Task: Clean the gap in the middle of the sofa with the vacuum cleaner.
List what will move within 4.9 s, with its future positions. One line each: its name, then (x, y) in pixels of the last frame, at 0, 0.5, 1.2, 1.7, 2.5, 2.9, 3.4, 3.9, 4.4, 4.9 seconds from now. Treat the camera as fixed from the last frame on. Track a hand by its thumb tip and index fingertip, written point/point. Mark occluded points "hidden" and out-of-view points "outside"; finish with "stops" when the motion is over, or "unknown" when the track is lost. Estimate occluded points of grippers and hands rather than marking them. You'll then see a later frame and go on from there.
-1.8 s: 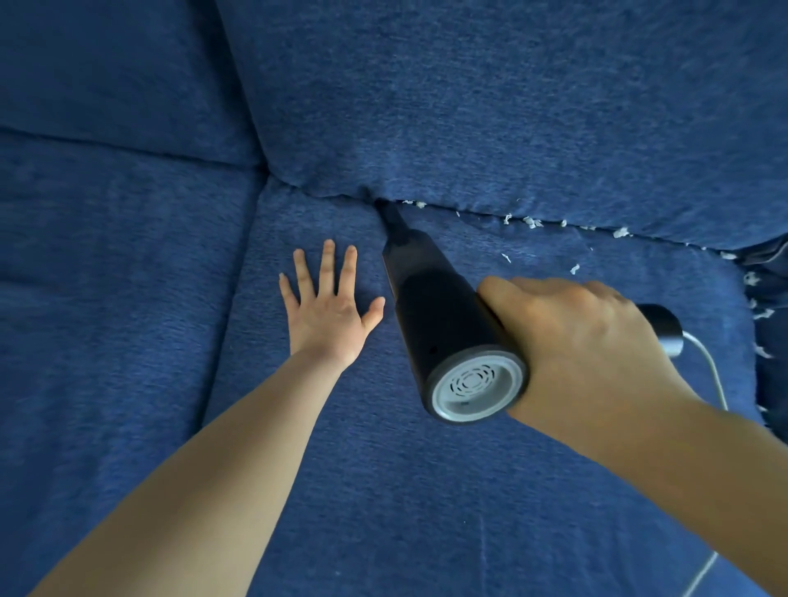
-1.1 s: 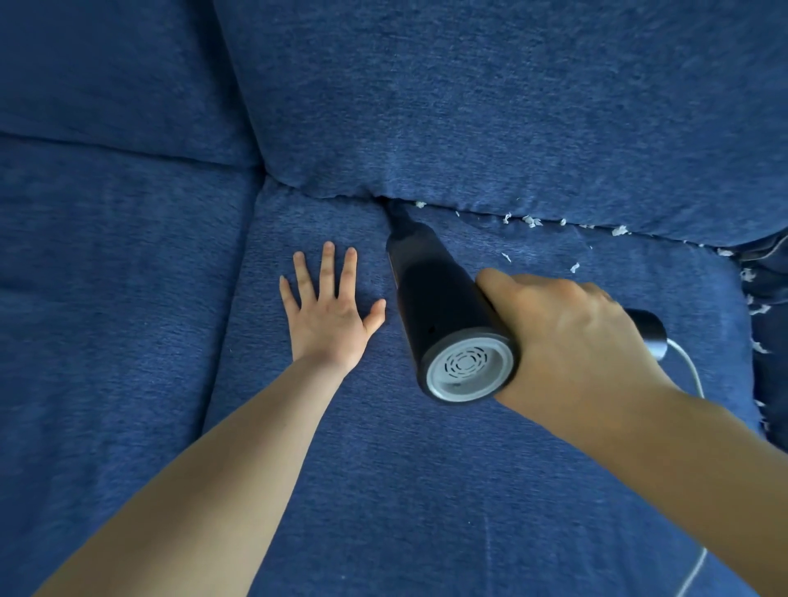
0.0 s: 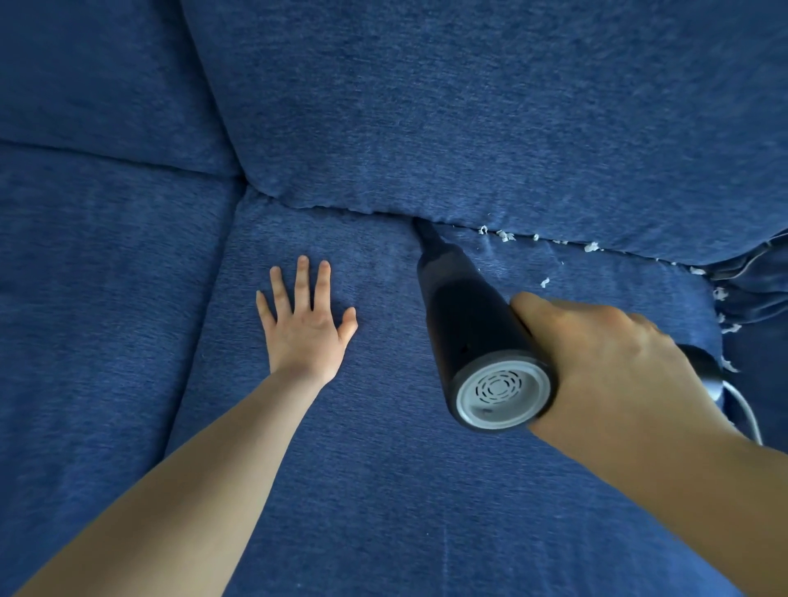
black handheld vacuum cleaner: (485, 340) (546, 349) (619, 344) (608, 361) (660, 426) (621, 352) (680, 358) (667, 346) (685, 357) (732, 361)
left hand: (351, 307)/(320, 262) (429, 308)/(408, 259) (435, 320)/(407, 271) (433, 320)/(408, 270) (459, 343)/(416, 296) (466, 341)/(444, 280) (498, 340)/(481, 280) (501, 346)/(480, 288) stops
right hand: (488, 350)/(532, 337) (564, 396)/(577, 360) (617, 384)/(652, 360) (605, 381)/(661, 370) (669, 481)/(700, 440) (621, 376)/(674, 363) (678, 388)/(734, 378) (661, 357)/(716, 351) (685, 375)/(736, 365) (731, 381)/outside

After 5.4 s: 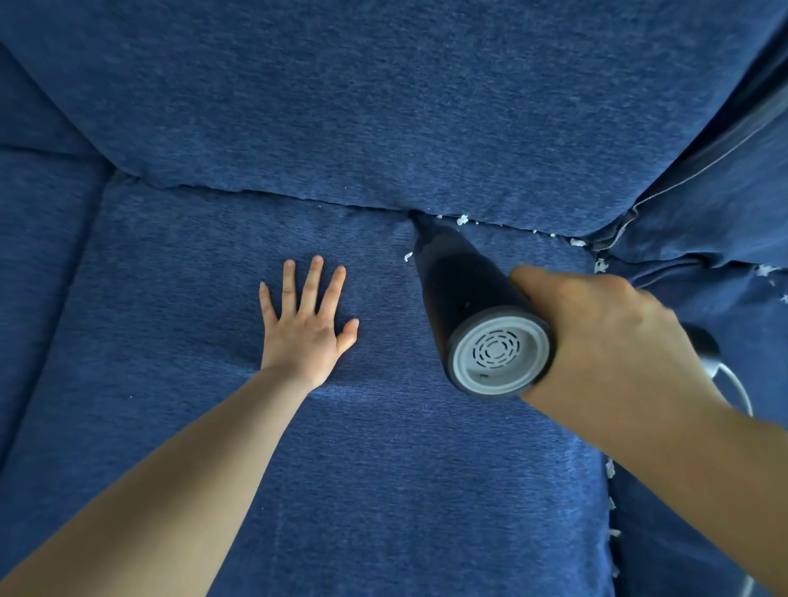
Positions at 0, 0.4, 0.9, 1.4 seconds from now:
black handheld vacuum cleaner: (483, 308) (491, 308) (531, 330) (529, 371)
left hand: (356, 317)/(335, 264) (358, 316)/(337, 262) (398, 316)/(377, 260) (395, 316)/(377, 260)
right hand: (479, 329)/(525, 323) (486, 325)/(531, 319) (530, 378)/(560, 348) (528, 431)/(560, 382)

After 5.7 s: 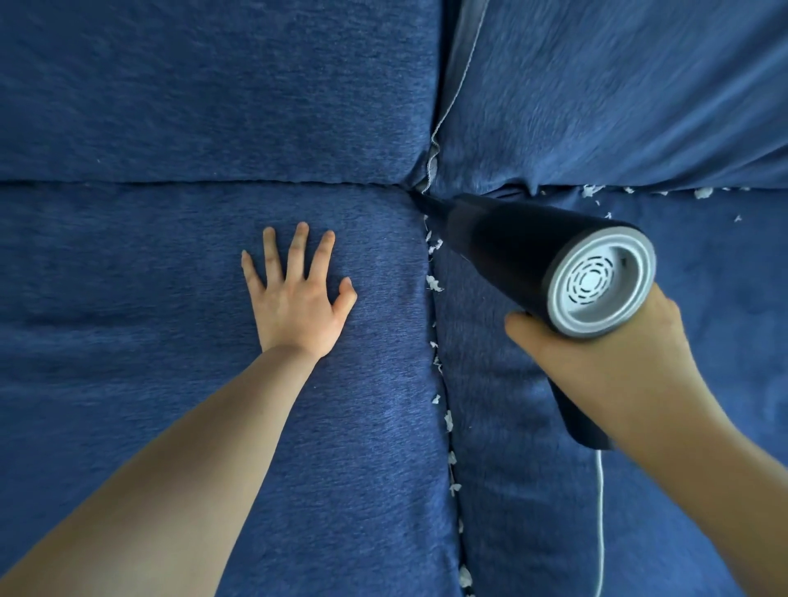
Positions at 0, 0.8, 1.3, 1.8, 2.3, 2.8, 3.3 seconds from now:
black handheld vacuum cleaner: (549, 268) (588, 268) (603, 282) (562, 238) (555, 245) (596, 330) (648, 346)
left hand: (344, 278)/(322, 236) (339, 292)/(319, 246) (338, 301)/(318, 255) (336, 301)/(319, 256) (337, 304)/(319, 258) (411, 339)/(403, 286) (405, 347)/(398, 296)
right hand: (505, 314)/(556, 312) (534, 337)/(546, 354) (570, 374)/(583, 380) (517, 284)/(515, 285) (515, 283)/(529, 294) (547, 377)/(563, 385) (579, 458)/(573, 463)

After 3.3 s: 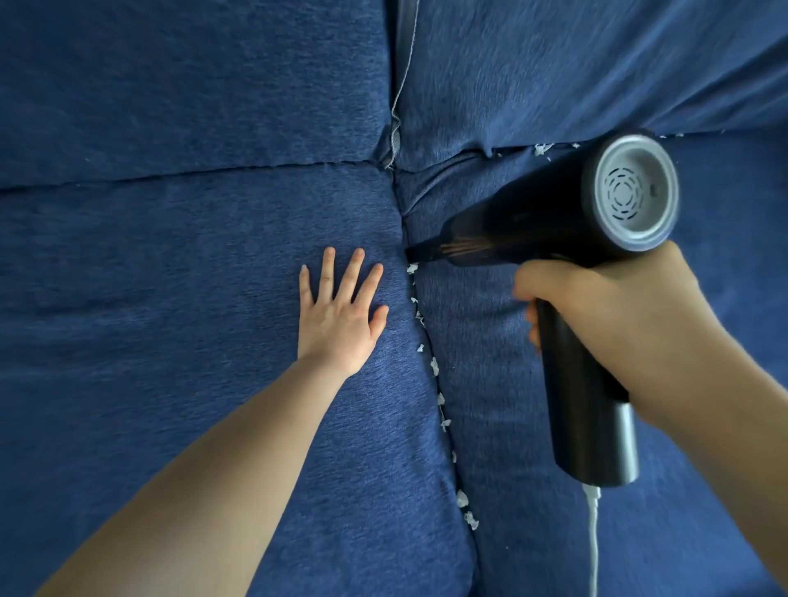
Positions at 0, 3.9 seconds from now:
black handheld vacuum cleaner: (561, 239) (625, 472)
left hand: (385, 303)/(375, 259) (406, 396)/(369, 336)
right hand: (516, 334)/(518, 348) (529, 517)/(561, 517)

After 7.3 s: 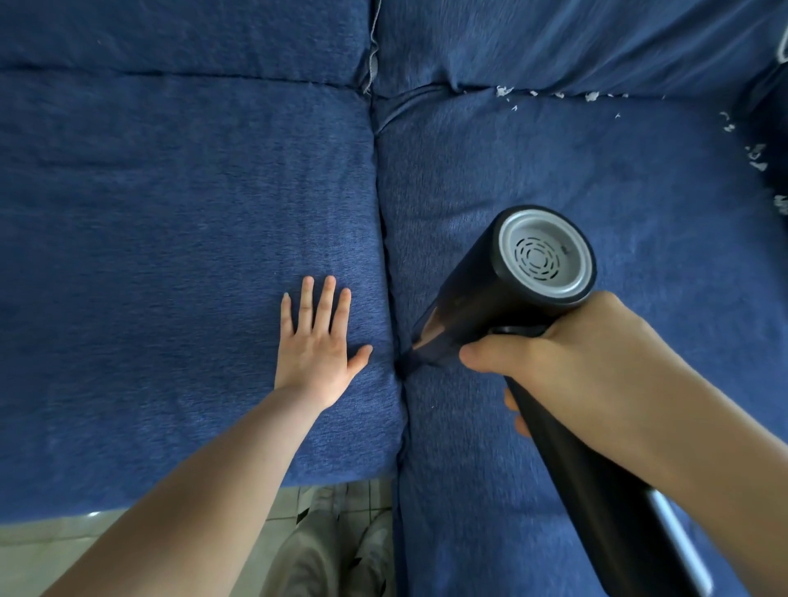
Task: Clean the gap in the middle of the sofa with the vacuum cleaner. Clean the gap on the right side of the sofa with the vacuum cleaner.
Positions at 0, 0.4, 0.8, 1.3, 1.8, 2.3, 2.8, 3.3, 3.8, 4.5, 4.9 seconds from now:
black handheld vacuum cleaner: hidden (507, 341) (560, 296) (638, 118) (633, 41) (617, 66) (701, 90) (678, 102) (698, 102) (731, 120) (748, 129)
left hand: (371, 342)/(342, 285) (370, 349)/(344, 294) (356, 340)/(339, 294) (399, 237)/(388, 200) (485, 148)/(467, 111) (481, 165)/(464, 135) (517, 149)/(506, 115) (517, 158)/(502, 130) (515, 160)/(502, 129) (557, 163)/(547, 128) (553, 162)/(546, 128)

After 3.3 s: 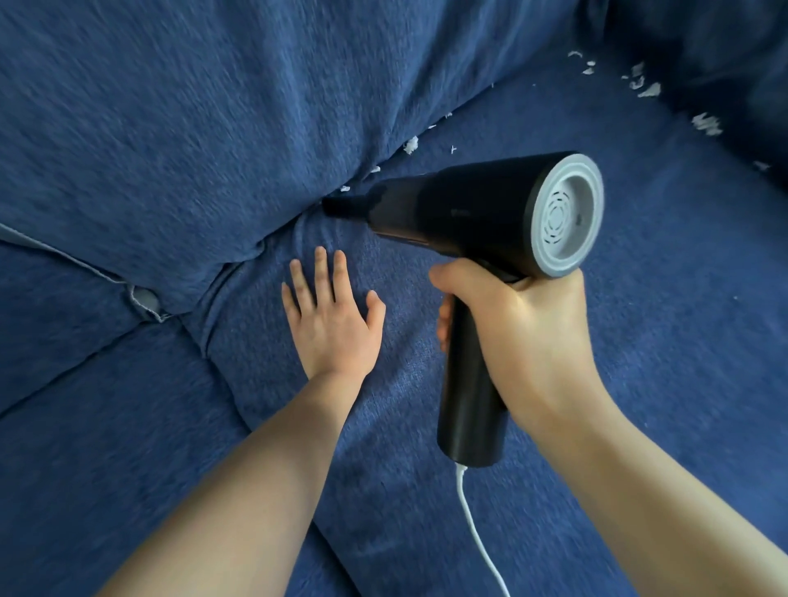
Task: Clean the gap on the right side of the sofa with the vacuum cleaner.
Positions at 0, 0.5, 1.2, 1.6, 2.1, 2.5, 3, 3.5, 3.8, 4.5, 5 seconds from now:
black handheld vacuum cleaner: (483, 234) (511, 210) (573, 204) (605, 201) (601, 183) (608, 180) (640, 164) (699, 160) (689, 147) (667, 117) (714, 88)
left hand: (368, 293)/(335, 260) (367, 293)/(335, 259) (418, 256)/(383, 219) (414, 256)/(382, 220) (412, 256)/(381, 219) (414, 256)/(382, 220) (478, 216)/(455, 181) (474, 225)/(452, 189) (472, 228)/(452, 190) (473, 222)/(451, 191) (467, 227)/(448, 193)
right hand: (443, 275)/(458, 299) (470, 250)/(479, 270) (519, 229)/(527, 242) (547, 226)/(560, 241) (547, 208)/(556, 220) (552, 204)/(559, 214) (590, 182)/(585, 213) (621, 179)/(648, 194) unknown

